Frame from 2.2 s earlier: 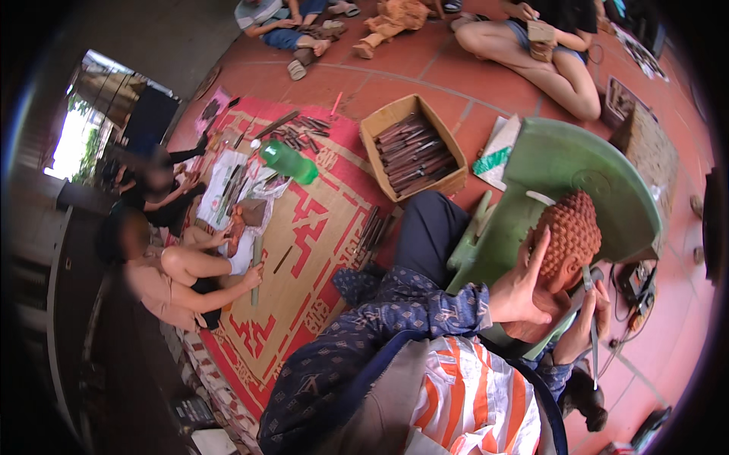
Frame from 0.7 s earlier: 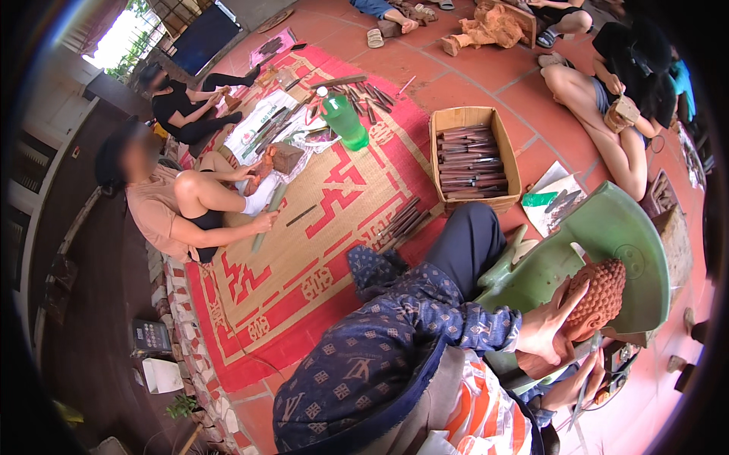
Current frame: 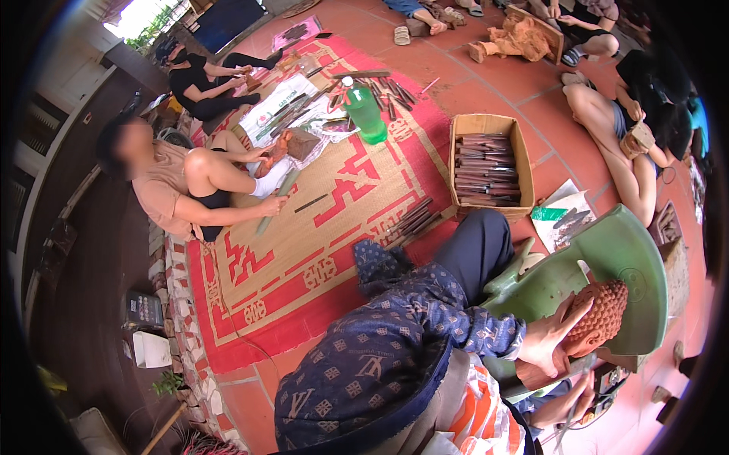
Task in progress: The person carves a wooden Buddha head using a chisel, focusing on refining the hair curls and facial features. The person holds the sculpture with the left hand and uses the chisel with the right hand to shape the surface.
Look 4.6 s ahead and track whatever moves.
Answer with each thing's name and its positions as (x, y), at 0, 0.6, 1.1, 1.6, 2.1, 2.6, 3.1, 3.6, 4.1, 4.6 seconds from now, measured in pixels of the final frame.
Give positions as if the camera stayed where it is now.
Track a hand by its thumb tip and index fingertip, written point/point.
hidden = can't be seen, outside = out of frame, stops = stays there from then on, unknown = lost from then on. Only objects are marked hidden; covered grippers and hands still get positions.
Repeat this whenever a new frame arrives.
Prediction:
long flat metal chisel: (573, 407) (562, 403) (554, 405) (577, 412) (579, 405) (564, 404) (556, 406) (558, 406) (566, 394) (551, 400)
left hand: (550, 374)/(587, 294) (546, 374)/(585, 293) (546, 371)/(583, 292) (547, 374)/(585, 293) (548, 374)/(586, 293) (548, 375)/(587, 294) (545, 373)/(583, 294) (538, 369)/(578, 289) (536, 362)/(576, 282) (537, 361)/(576, 278)
right hand: (588, 377)/(587, 370) (577, 376)/(575, 373) (567, 378)/(564, 380) (591, 375)/(591, 369) (592, 373)/(592, 368) (580, 376)/(580, 373) (570, 381)/(567, 379) (570, 370)/(570, 375) (580, 360)/(580, 364) (570, 365)/(570, 367)

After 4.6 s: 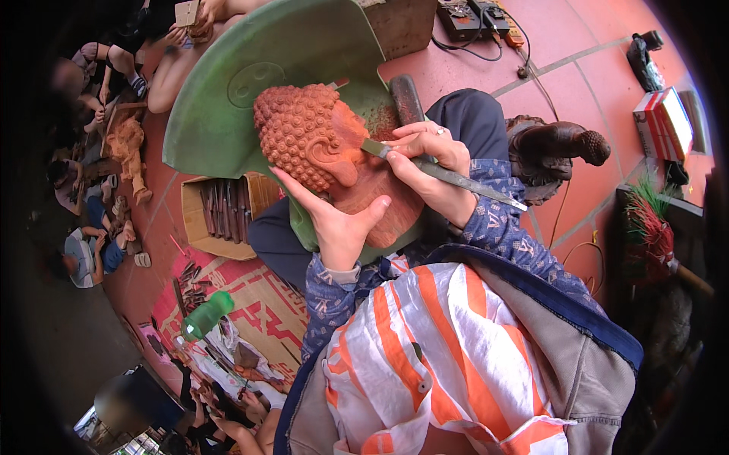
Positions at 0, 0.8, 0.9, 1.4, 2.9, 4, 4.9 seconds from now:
long flat metal chisel: (444, 174) (444, 176) (451, 174) (430, 181) (436, 186) (448, 171) (454, 168)
right hand: (387, 154)/(394, 150) (391, 156)/(395, 153) (394, 160)/(398, 157) (376, 163)/(384, 161) (376, 175)/(374, 166) (373, 167)/(373, 157) (383, 162)/(382, 151)

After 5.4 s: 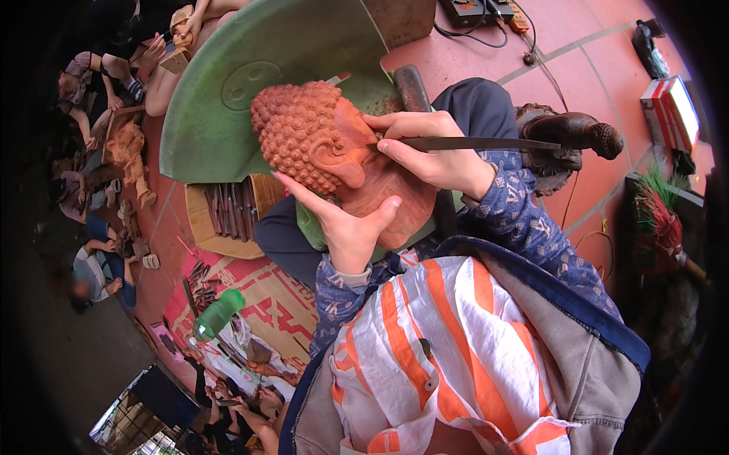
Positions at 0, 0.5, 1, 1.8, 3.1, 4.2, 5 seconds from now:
long flat metal chisel: (464, 143) (453, 171) (460, 167) (465, 152) (463, 136) (458, 140) (464, 130)
right hand: (383, 149)/(380, 140) (374, 162)/(375, 151) (380, 157)/(377, 148) (387, 154)/(382, 146) (375, 145)/(377, 134) (367, 149)/(372, 142) (376, 140)/(376, 133)

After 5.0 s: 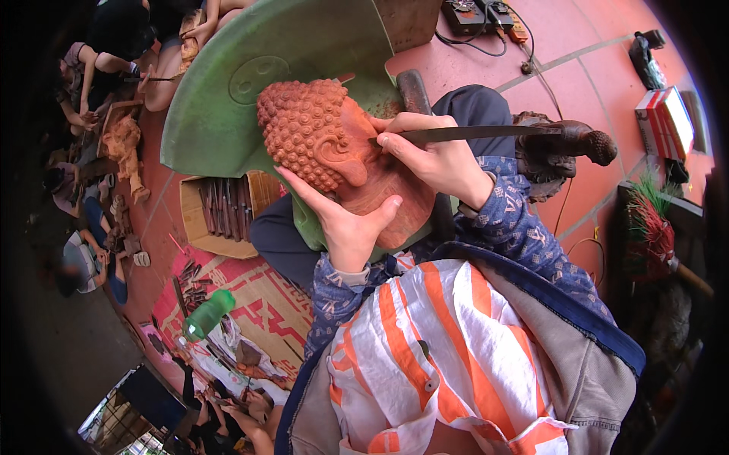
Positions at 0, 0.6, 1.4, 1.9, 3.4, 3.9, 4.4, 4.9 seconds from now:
long flat metal chisel: (466, 133) (463, 150) (464, 128) (464, 136) (460, 150) (461, 145) (456, 150) (454, 127)
right hand: (380, 139)/(379, 132) (374, 153)/(379, 146) (379, 141)/(382, 136) (381, 145)/(382, 139) (380, 151)/(380, 145) (384, 144)/(381, 135) (375, 156)/(375, 144) (370, 147)/(372, 134)

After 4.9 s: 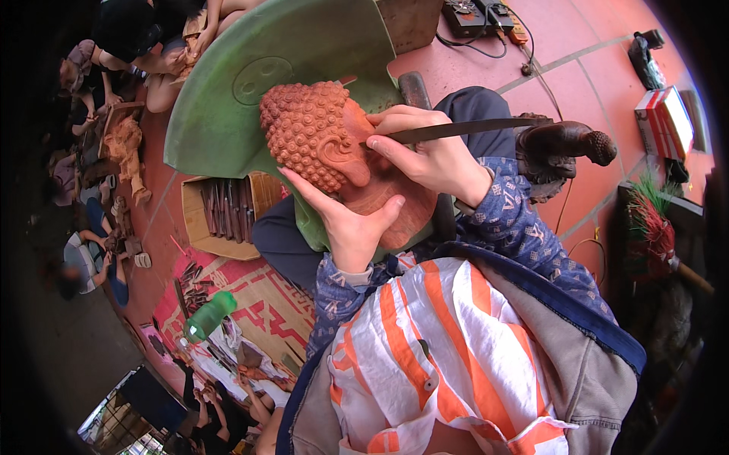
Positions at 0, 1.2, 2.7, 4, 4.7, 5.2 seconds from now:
long flat metal chisel: (453, 130) (457, 110) (447, 135) (454, 157) (463, 125) (461, 125)
right hand: (371, 150)/(373, 137) (375, 132)/(376, 129) (373, 136)/(375, 131) (393, 156)/(391, 150) (397, 132)/(395, 130) (392, 137)/(393, 137)

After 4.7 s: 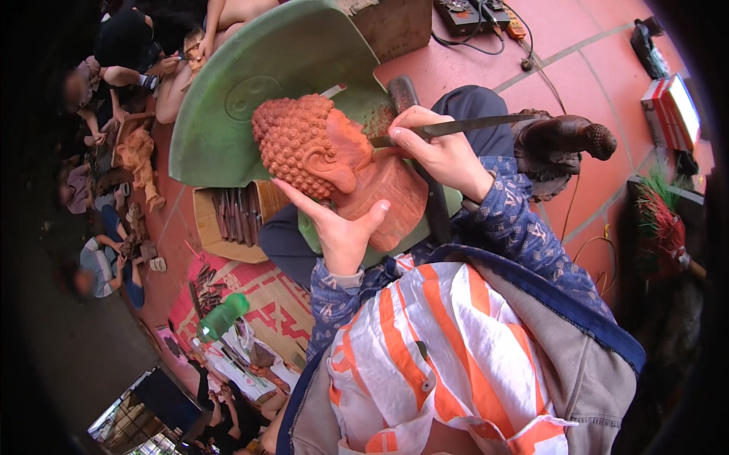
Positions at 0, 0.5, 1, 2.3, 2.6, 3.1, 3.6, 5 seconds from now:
long flat metal chisel: (453, 126) (451, 126) (448, 123) (439, 188) (451, 171) (461, 157) (459, 144) (452, 126)
right hand: (387, 137)/(386, 134) (381, 142)/(384, 141) (377, 140)/(382, 138) (380, 175)/(381, 169) (391, 165)/(390, 162) (395, 152)/(393, 149) (398, 144)/(395, 144) (389, 143)/(386, 144)

